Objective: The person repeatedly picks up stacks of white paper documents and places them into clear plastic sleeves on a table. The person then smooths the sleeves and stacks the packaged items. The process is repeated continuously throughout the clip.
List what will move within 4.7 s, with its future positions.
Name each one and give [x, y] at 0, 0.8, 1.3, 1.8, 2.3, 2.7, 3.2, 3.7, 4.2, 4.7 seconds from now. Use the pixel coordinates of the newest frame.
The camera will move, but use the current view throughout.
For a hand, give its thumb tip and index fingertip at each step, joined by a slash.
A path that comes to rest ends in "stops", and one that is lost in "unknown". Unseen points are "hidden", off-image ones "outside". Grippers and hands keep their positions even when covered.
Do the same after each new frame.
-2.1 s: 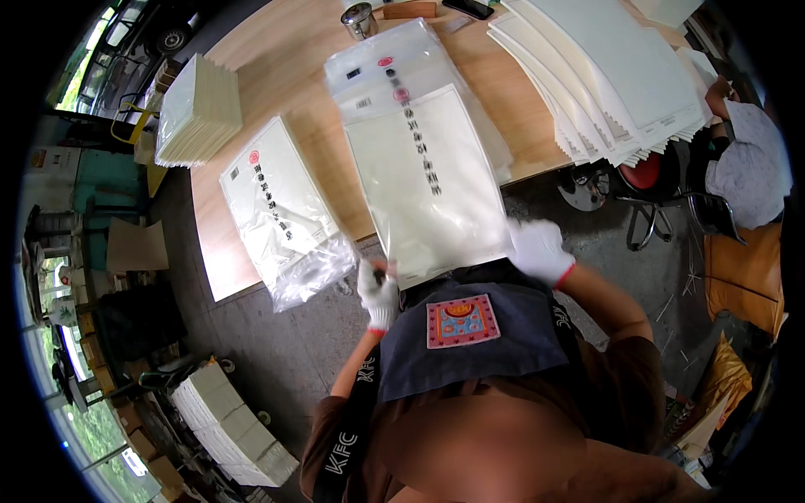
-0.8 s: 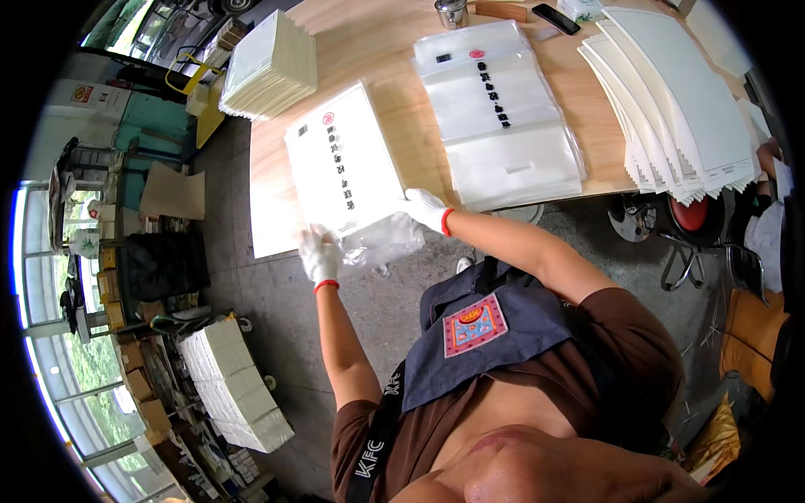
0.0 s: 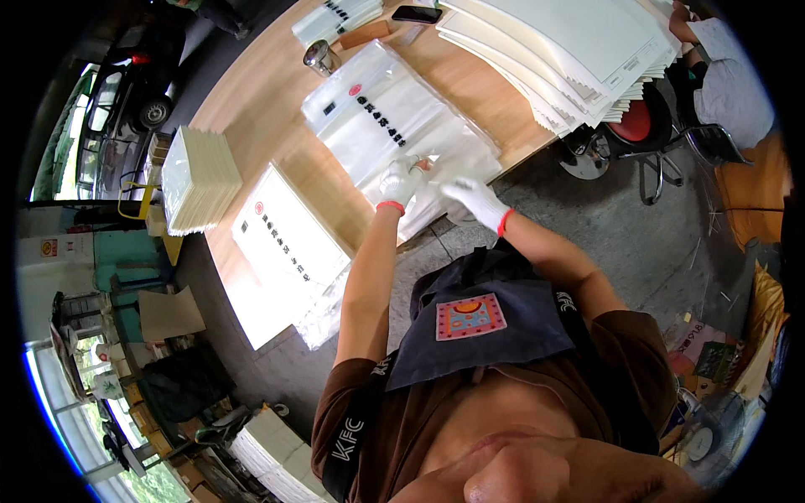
clear printed plastic sleeve: [398, 136] [435, 137] [458, 118] [448, 146] [464, 165] [417, 199] [383, 155] [385, 178] [406, 207] [400, 185]
stack of white paper sheets: [579, 31] [579, 31] [568, 15] [565, 86] [533, 83] [464, 175] [418, 149] [419, 199] [415, 205] [404, 178]
left hand: [422, 170]/[424, 170] [510, 179]/[525, 173] [499, 109]/[502, 99] [500, 89]/[503, 87] [515, 181]/[495, 125] [468, 210]/[486, 168] [486, 184]/[509, 167] [459, 219]/[462, 214] [397, 291]/[394, 294] [401, 276]/[396, 274]
right hand: [444, 189]/[440, 194] [439, 165]/[440, 160] [607, 103]/[604, 82] [574, 172]/[575, 132] [538, 139]/[540, 128] [522, 196]/[531, 182] [437, 176]/[431, 160] [480, 192]/[473, 163] [513, 252]/[525, 248] [506, 237]/[512, 240]

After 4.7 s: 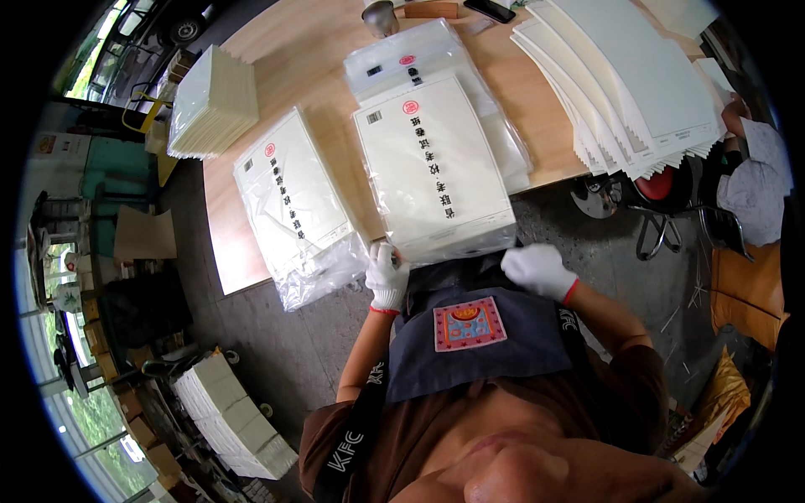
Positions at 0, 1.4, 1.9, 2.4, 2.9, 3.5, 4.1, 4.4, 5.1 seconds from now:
clear printed plastic sleeve: [436, 170] [285, 214] [293, 206] stops
stack of white paper sheets: [435, 162] [283, 205] [291, 199] stops
clear printed plastic sleeve: [413, 60] [413, 60] [413, 60] [493, 135] [485, 129] [563, 164] [577, 142] [533, 148] [462, 137]
stack of white paper sheets: [648, 73] [648, 73] [648, 73] [648, 73] [648, 73] [648, 73] [648, 67] [623, 117] [521, 145]
left hand: [397, 258]/[394, 254] [276, 269]/[264, 257] [429, 176]/[426, 165] [454, 160]/[451, 159] [418, 90]/[420, 77] [552, 223]/[574, 217] [588, 129]/[589, 123] [553, 101]/[559, 105] [431, 81]/[457, 68]
right hand: [514, 250]/[518, 254] [341, 217]/[350, 217] [422, 252]/[422, 250] [463, 198]/[456, 198] [480, 154]/[486, 159] [483, 164]/[480, 162] [663, 148]/[663, 132] [615, 197]/[621, 165] [576, 216]/[586, 207]

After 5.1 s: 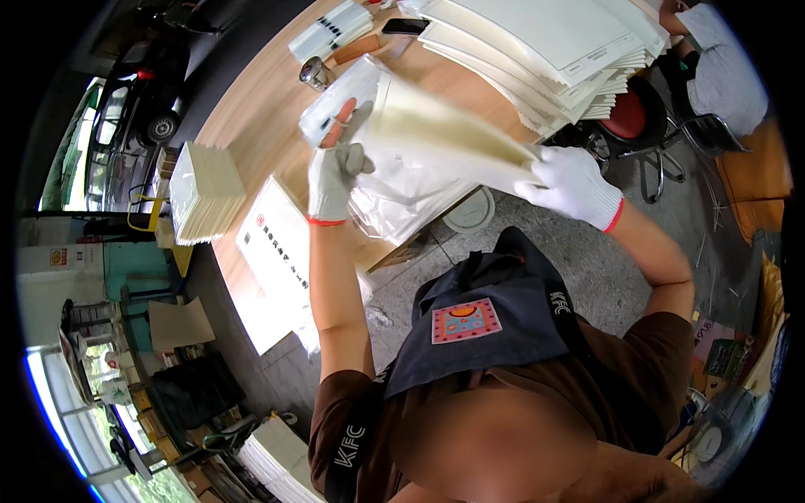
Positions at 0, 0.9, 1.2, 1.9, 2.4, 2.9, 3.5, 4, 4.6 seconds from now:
clear printed plastic sleeve: [371, 157] [373, 167] [392, 191] [418, 204] [409, 184] [287, 251] stops
stack of white paper sheets: [450, 141] [413, 178] [411, 204] [416, 199] [406, 178] [282, 244] stops
clear printed plastic sleeve: [352, 107] [352, 107] [352, 107] [352, 107] [352, 107] [352, 107] [352, 107] [389, 143] [408, 147]
left hand: [346, 121]/[369, 100] [428, 200]/[431, 193] [412, 259]/[401, 255] [424, 317]/[427, 311] [404, 260]/[411, 260] [281, 313]/[285, 310] [393, 207]/[387, 197] [403, 159]/[410, 156] [479, 179]/[497, 165]
right hand: [526, 183]/[536, 171] [449, 215]/[441, 193] [477, 201]/[486, 192] [513, 255]/[524, 253] [500, 191]/[504, 186] [349, 245]/[362, 246] [416, 268]/[416, 266] [421, 159]/[428, 169] [418, 147]/[410, 150]

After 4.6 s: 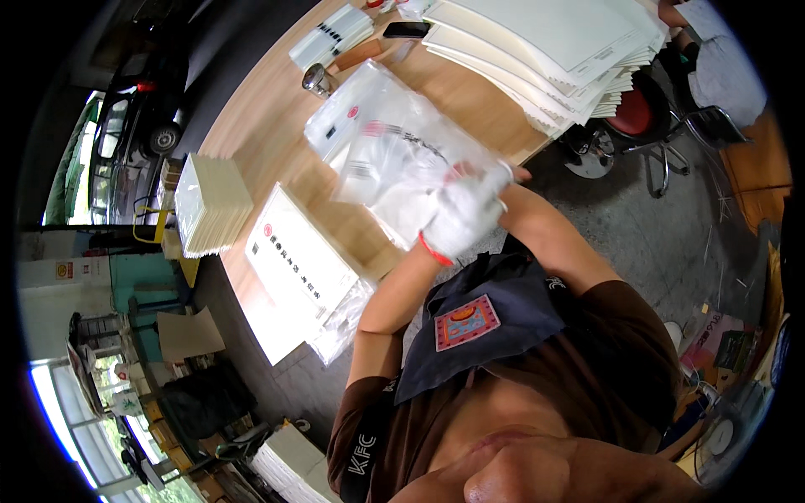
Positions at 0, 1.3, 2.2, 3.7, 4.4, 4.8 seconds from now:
clear printed plastic sleeve: [415, 157] [421, 170] [394, 181] [417, 205] [296, 281] [297, 271]
stack of white paper sheets: [560, 25] [492, 109] [452, 187] [421, 200] [287, 273] [293, 265]
left hand: [489, 186]/[506, 171] [451, 148]/[446, 133] [464, 243]/[474, 231] [414, 295]/[414, 290] [299, 324]/[285, 315] [334, 261]/[317, 251]
right hand: [423, 155]/[416, 158] [549, 132]/[540, 100] [470, 192]/[465, 184] [509, 209]/[516, 219] [342, 266]/[353, 263] [422, 289]/[423, 287]

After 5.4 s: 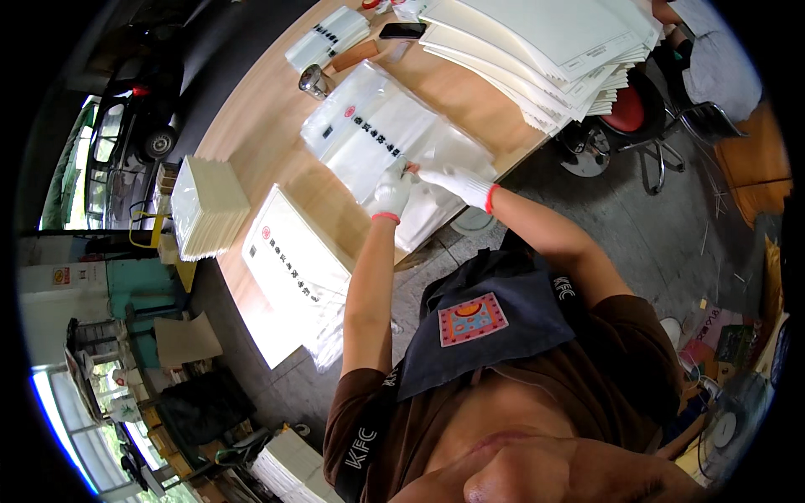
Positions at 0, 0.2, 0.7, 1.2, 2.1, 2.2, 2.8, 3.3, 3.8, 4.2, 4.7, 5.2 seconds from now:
clear printed plastic sleeve: [395, 153] [396, 159] [433, 148] [448, 135] [399, 174] [402, 179] [383, 192] [382, 154] [393, 189] [406, 219] [409, 205] [291, 271]
stack of white paper sheets: [560, 25] [560, 25] [560, 25] [528, 14] [497, 102] [511, 100] [443, 177] [425, 152] [421, 203] [418, 215] [412, 196] [290, 261]
left hand: [410, 171]/[412, 172] [366, 145]/[368, 145] [494, 199]/[516, 181] [466, 122]/[468, 117] [449, 131]/[438, 118] [484, 163]/[457, 125] [430, 186]/[431, 153] [485, 175]/[498, 162] [434, 249]/[433, 242] [430, 316]/[424, 325] [416, 296]/[415, 297] [302, 342]/[302, 333]
right hand: [430, 174]/[432, 181] [433, 167]/[439, 165] [408, 155]/[399, 153] [569, 80]/[559, 65] [566, 111]/[554, 86] [524, 134]/[519, 101] [509, 187]/[515, 174] [431, 176]/[424, 160] [481, 182]/[487, 170] [525, 251]/[536, 249] [510, 212]/[516, 208] [366, 267]/[365, 268]

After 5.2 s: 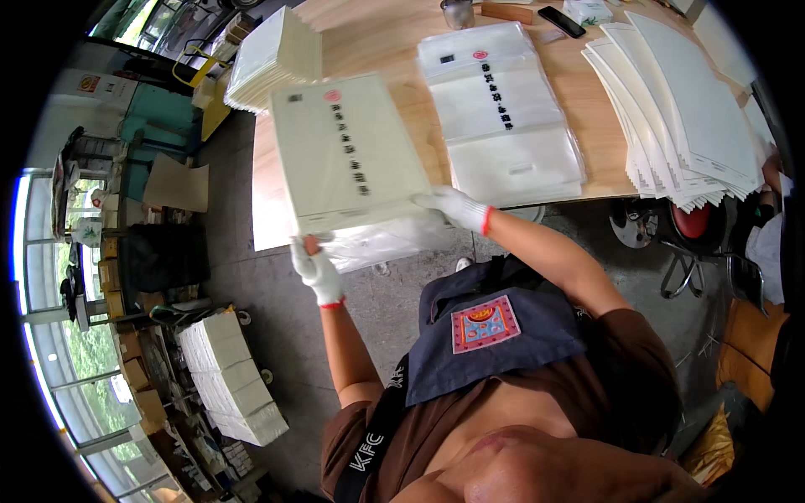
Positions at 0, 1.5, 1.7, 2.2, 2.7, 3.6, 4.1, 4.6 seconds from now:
clear printed plastic sleeve: [502, 116] [516, 122] [547, 123] [577, 128] [607, 159] [532, 124] [533, 127] [502, 124]
stack of white paper sheets: [698, 101] [698, 101] [698, 101] [694, 105] [691, 117] [578, 143] [565, 175] [527, 145]
left hand: [314, 238]/[319, 229] [519, 102]/[529, 81] [582, 190]/[616, 183] [596, 147]/[602, 144] [642, 125]/[648, 126] [526, 81]/[536, 71] [547, 233]/[556, 228] [553, 190]/[558, 176]
right hand: [419, 200]/[413, 200] [545, 147]/[545, 152] [531, 121]/[534, 110] [684, 169]/[687, 156] [676, 192]/[679, 177] [623, 219]/[633, 215] [589, 178]/[577, 165] [549, 209]/[558, 184]

